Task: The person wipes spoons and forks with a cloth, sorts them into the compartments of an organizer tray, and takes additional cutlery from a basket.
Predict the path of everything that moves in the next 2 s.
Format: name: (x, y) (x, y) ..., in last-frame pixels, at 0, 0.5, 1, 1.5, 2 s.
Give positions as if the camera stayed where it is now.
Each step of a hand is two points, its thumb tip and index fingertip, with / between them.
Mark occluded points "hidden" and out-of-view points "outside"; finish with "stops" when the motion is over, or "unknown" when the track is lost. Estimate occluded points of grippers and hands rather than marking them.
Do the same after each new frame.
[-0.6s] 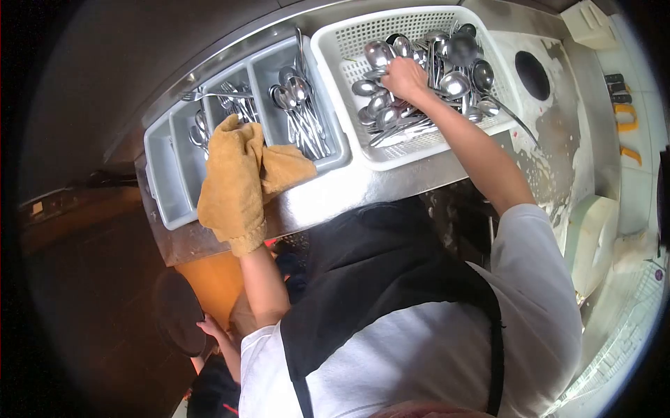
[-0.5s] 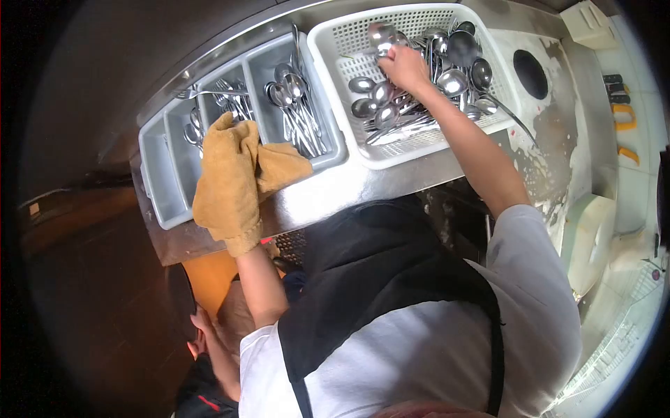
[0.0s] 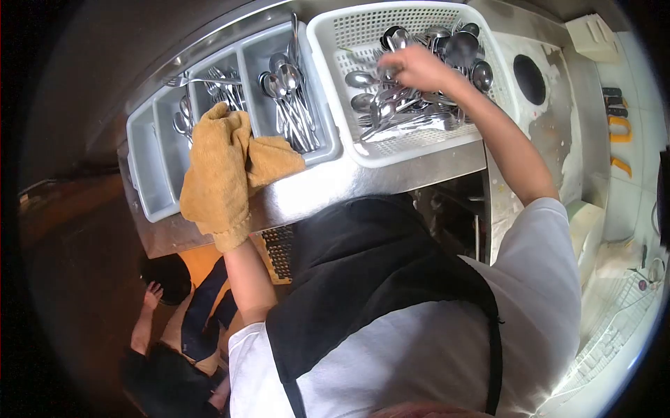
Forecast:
bunch of metal spoons: (388, 69) (363, 69) (360, 76) (372, 33) (415, 24)
right hand: (399, 76)/(385, 68) (387, 78)/(385, 67) (382, 98)/(382, 88) (373, 57)/(367, 49) (398, 58)/(413, 54)

